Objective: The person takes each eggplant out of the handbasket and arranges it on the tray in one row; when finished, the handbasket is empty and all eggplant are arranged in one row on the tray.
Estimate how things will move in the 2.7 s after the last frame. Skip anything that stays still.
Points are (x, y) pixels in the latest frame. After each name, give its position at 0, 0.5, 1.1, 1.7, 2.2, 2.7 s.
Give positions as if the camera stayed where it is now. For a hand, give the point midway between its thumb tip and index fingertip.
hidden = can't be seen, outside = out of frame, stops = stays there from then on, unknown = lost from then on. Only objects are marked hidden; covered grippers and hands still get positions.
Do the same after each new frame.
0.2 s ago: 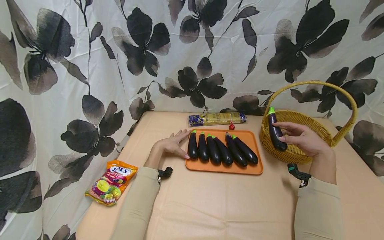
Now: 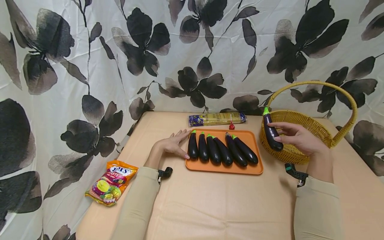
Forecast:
dark purple eggplant with green stem: (271, 131) (259, 133) (253, 141) (250, 143) stops
right hand: (273, 132) (258, 136) (249, 144) (247, 146) stops

